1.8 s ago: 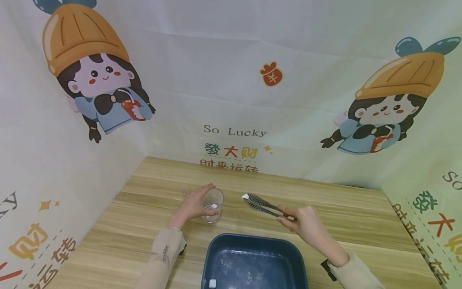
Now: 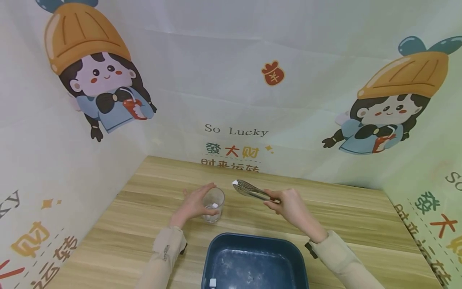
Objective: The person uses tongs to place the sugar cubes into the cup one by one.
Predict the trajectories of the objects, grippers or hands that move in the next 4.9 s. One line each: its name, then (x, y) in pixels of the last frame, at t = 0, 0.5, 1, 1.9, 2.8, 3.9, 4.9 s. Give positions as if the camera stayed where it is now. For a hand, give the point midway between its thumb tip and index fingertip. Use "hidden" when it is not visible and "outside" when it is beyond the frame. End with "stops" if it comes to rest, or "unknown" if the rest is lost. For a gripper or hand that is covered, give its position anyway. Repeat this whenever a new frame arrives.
metal tongs: (256, 192) (249, 190) (243, 190) (238, 195) (240, 195) (258, 204) (275, 215)
white sugar cube: (235, 182) (229, 182) (224, 183) hidden hidden hidden hidden
right hand: (255, 192) (249, 190) (244, 190) (237, 194) (240, 194) (256, 201) (273, 214)

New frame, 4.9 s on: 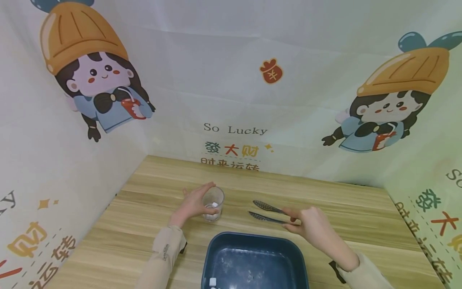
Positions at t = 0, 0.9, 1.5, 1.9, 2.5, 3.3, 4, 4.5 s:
metal tongs: (275, 214) (276, 228) (272, 236) (268, 242) (261, 255) (257, 276) (255, 282) (256, 281)
right hand: (273, 213) (274, 224) (270, 231) (266, 236) (258, 248) (252, 265) (250, 273) (252, 271)

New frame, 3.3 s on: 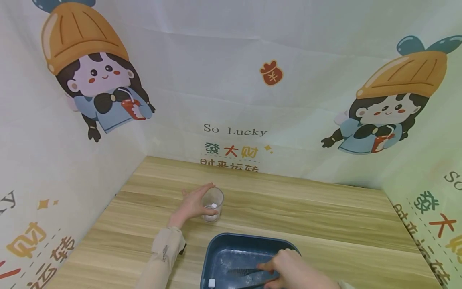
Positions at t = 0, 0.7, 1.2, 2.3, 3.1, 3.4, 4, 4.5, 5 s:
metal tongs: (256, 277) (254, 283) (255, 283) (257, 278) (262, 260) (263, 252) (266, 232) (271, 219) (270, 208)
white sugar cube: hidden hidden (234, 287) (235, 280) (239, 261) (240, 251) (242, 227) (248, 212) (248, 200)
right hand: (251, 266) (249, 274) (251, 272) (255, 267) (261, 256) (263, 248) (266, 228) (270, 218) (270, 206)

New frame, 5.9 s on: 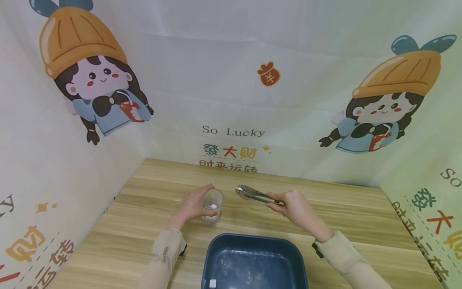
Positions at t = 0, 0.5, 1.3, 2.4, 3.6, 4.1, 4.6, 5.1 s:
metal tongs: (258, 197) (251, 192) (239, 191) (237, 194) (253, 205) (262, 215) (264, 226) (263, 239)
white sugar cube: (240, 189) (232, 187) (220, 188) hidden hidden hidden hidden hidden
right hand: (258, 195) (251, 191) (239, 190) (238, 192) (251, 202) (259, 211) (261, 221) (261, 233)

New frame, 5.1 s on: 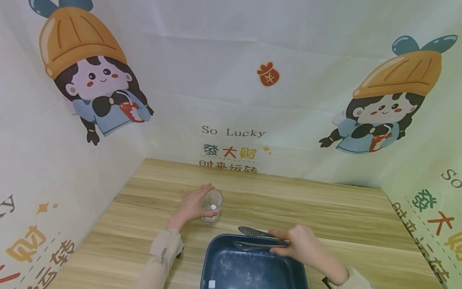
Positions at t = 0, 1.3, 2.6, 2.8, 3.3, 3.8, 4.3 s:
metal tongs: (262, 240) (250, 255) (235, 276) stops
right hand: (261, 234) (249, 248) (234, 266) stops

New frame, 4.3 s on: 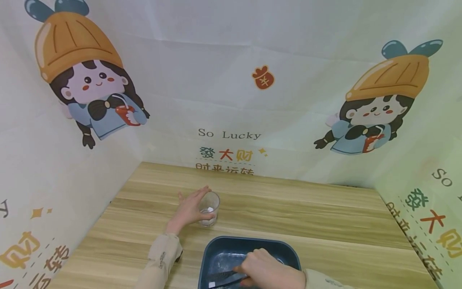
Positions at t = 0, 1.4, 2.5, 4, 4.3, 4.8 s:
metal tongs: (230, 278) (242, 268) (255, 243) (262, 205) (259, 198) (250, 191)
white sugar cube: (212, 284) (221, 271) (232, 242) (240, 198) (238, 192) (230, 186)
right hand: (230, 269) (241, 258) (254, 237) (261, 203) (259, 197) (250, 190)

